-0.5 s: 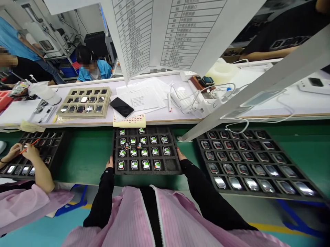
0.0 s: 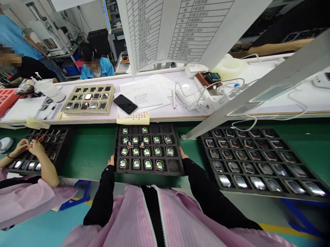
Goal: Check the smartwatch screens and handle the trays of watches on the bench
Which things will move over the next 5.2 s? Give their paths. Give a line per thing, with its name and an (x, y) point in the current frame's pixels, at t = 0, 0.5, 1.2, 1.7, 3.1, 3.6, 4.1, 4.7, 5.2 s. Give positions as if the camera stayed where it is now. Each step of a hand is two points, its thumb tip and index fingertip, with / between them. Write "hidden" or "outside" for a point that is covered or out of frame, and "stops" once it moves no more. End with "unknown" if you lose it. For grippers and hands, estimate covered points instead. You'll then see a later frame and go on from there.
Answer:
smartwatch with green screen: (129, 144) (129, 144) (128, 153) (129, 152) (129, 152) (128, 151) (128, 152) (128, 152) (129, 143)
smartwatch with green screen: (142, 145) (142, 145) (141, 154) (140, 154) (140, 153) (140, 152) (140, 153) (140, 153) (154, 137)

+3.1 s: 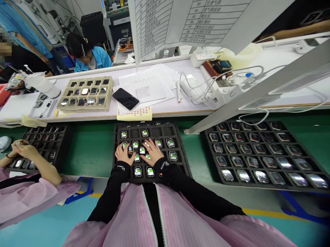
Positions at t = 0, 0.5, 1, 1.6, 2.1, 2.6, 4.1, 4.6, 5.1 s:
partly filled black tray of green-screen watches: (150, 153) (150, 153) (150, 153) (150, 153) (150, 153) (150, 153) (143, 150) (144, 151) (147, 150)
smartwatch with green screen: (131, 149) (130, 148) (129, 149) (129, 149) (130, 139) (133, 133) stops
smartwatch with green screen: (142, 150) (142, 150) (142, 151) (142, 151) (156, 134) (157, 129) stops
left hand: (133, 152)/(129, 144) (130, 151)/(127, 144) (130, 152)/(128, 145) (131, 153)/(128, 145) (133, 142)/(129, 136) (135, 136)/(133, 129) unknown
right hand: (141, 155)/(142, 144) (141, 153)/(142, 143) (141, 155)/(141, 145) (141, 155)/(141, 147) (153, 136)/(154, 130) (167, 139)/(165, 133) (176, 154)/(172, 154) (179, 154)/(175, 149) (184, 150)/(176, 152)

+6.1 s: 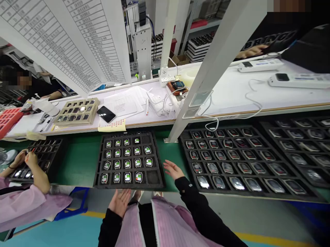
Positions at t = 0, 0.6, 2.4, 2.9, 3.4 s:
black foam tray full of smartwatches: (236, 160) (236, 160) (247, 195) (240, 221) (156, 183)
left hand: (117, 190)/(125, 188) (171, 175)/(178, 181) (199, 202)/(196, 191) (158, 200)/(163, 192) (103, 180)/(109, 173)
right hand: (165, 164)/(165, 161) (216, 189)/(222, 192) outside unknown

